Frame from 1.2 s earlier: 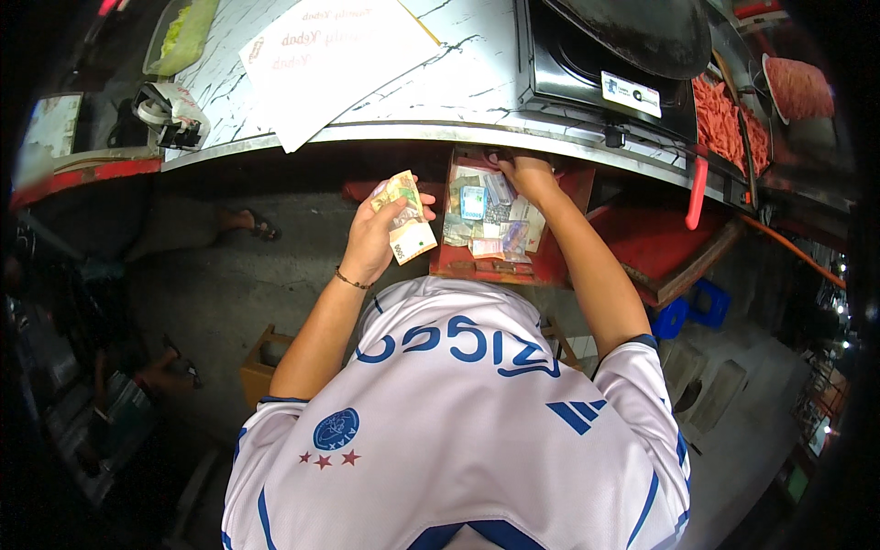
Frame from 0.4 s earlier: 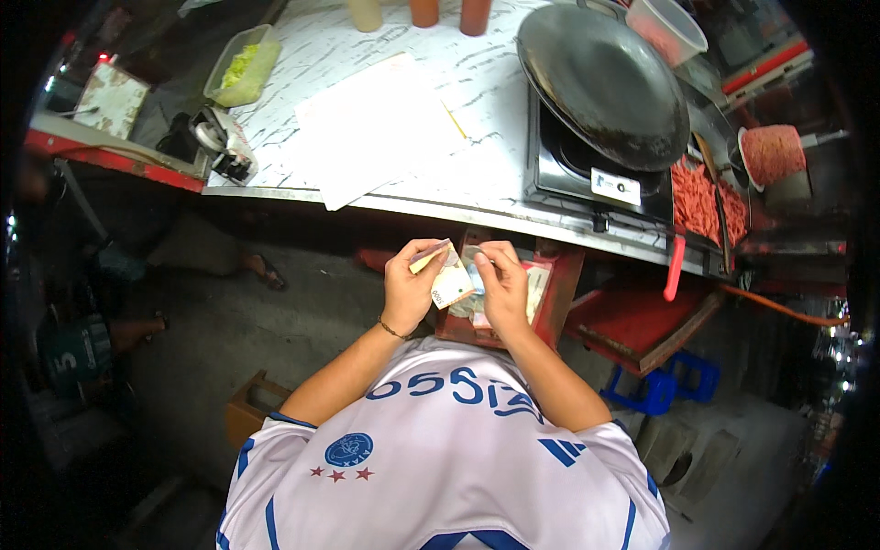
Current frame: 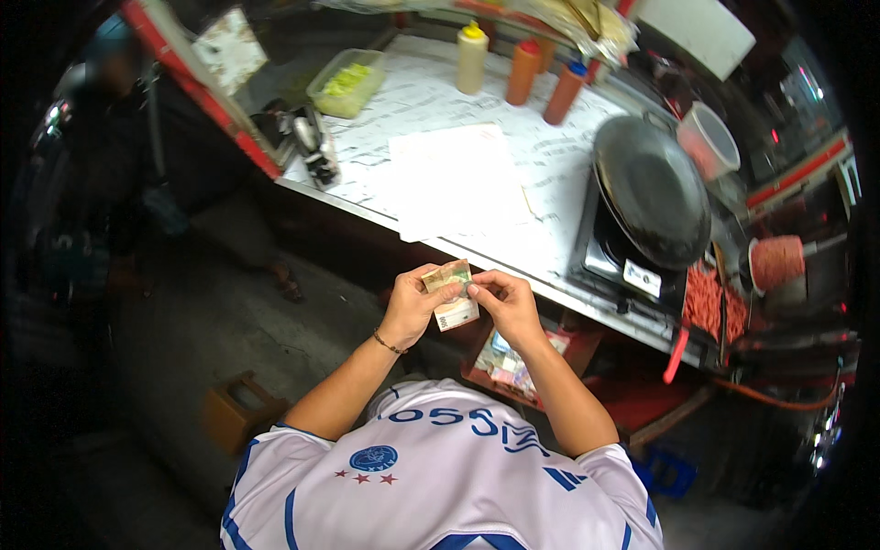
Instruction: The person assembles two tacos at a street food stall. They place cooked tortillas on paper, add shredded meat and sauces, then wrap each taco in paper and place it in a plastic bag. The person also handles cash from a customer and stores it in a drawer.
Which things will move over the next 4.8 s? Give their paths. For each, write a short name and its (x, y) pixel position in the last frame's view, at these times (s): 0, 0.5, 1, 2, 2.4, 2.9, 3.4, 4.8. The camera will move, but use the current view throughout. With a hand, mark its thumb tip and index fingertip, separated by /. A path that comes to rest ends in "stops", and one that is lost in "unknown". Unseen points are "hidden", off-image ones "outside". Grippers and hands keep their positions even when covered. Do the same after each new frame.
bunch of banknotes: (451, 294) (265, 196) (227, 238) hidden hidden hidden hidden hidden
small blue and white card: hidden hidden hidden (490, 336) (484, 336) (485, 336) (533, 351) hidden
left hand: (457, 286)/(458, 272) (297, 304)/(299, 297) (294, 346)/(293, 340) (507, 342)/(512, 331) (516, 311)/(513, 316) (523, 313)/(521, 313) (526, 306)/(524, 309) (442, 157)/(429, 126)
right hand: (465, 288)/(465, 286) (270, 176)/(272, 170) (227, 220)/(233, 217) (495, 351)/(496, 338) (488, 339)/(488, 324) (492, 342)/(494, 339) (537, 362)/(540, 354) (493, 392)/(487, 385)

